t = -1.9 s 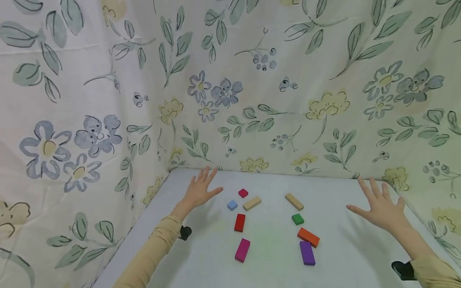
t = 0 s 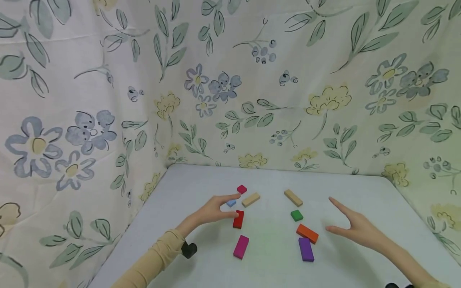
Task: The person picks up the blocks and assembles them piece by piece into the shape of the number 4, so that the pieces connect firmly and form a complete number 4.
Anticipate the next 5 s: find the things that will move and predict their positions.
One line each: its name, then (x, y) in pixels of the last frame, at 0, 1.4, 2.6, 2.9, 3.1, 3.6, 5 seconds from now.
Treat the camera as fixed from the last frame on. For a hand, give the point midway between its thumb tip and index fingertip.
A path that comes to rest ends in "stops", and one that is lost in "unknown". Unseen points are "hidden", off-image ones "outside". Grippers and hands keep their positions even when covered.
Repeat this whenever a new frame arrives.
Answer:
magenta rectangular block: (241, 246) (241, 246) (242, 247) (241, 247) (242, 247) (245, 245) (269, 220)
left hand: (240, 206) (242, 239) (240, 246) (241, 247) (241, 246) (244, 244) (268, 220)
right hand: (329, 214) (309, 249) (309, 250) (308, 250) (308, 250) (308, 248) (304, 245)

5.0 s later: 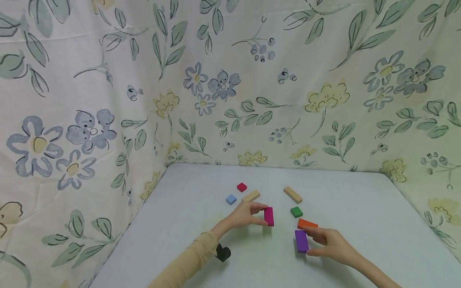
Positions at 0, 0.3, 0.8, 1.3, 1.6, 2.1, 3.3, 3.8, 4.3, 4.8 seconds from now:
purple rectangular block: (301, 241) (300, 240) (291, 238) (283, 238) (280, 238) (276, 239) (270, 238) stops
left hand: (268, 217) (269, 216) (269, 219) (269, 220) (270, 221) (269, 221) (271, 221) (271, 226) stops
right hand: (304, 241) (302, 241) (295, 238) (287, 238) (284, 239) (279, 239) (273, 239) stops

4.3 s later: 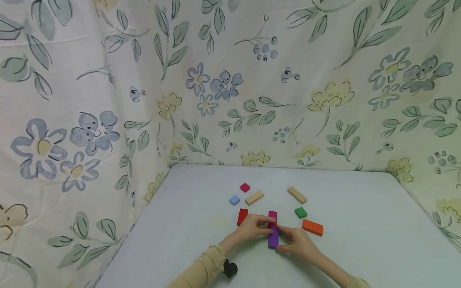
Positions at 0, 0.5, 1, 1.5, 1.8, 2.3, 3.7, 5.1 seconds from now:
right hand: (276, 239) (275, 239) (275, 240) (276, 239) (276, 240) (275, 240) (302, 204) (304, 213)

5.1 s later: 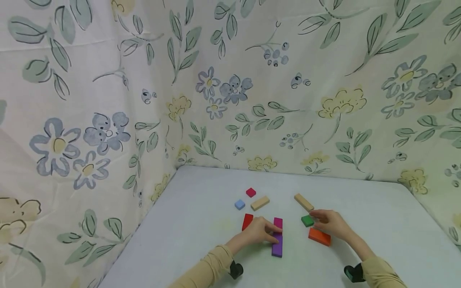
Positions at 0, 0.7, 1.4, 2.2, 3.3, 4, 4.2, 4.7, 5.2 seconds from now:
green square block: (308, 220) (308, 221) (310, 219) (313, 216) (311, 207) (294, 202) (289, 201) (281, 201) (277, 205)
right hand: (312, 221) (311, 222) (315, 221) (318, 218) (315, 209) (298, 203) (293, 202) (285, 202) (281, 206)

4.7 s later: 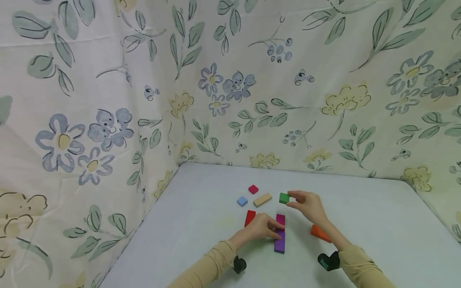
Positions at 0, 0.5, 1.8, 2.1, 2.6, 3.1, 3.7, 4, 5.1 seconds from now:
green square block: (284, 198) (279, 202) (280, 209) stops
right hand: (288, 200) (283, 203) (283, 210) (284, 211) (284, 212) (284, 213) (284, 213) (284, 212) (300, 199)

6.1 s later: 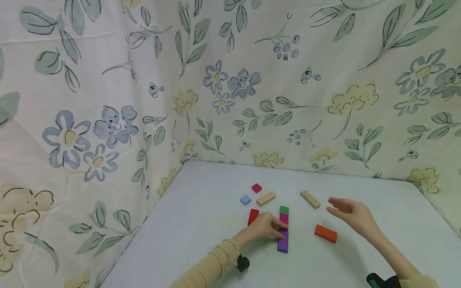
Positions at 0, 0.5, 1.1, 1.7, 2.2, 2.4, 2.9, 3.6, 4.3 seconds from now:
orange rectangular block: (326, 234) (326, 234) (326, 234) (328, 232) (327, 232) (327, 233) (325, 233) (323, 221) (315, 199)
right hand: (330, 205) (334, 218) (335, 231) (334, 237) (335, 239) (334, 238) (334, 236) (332, 223) (325, 200)

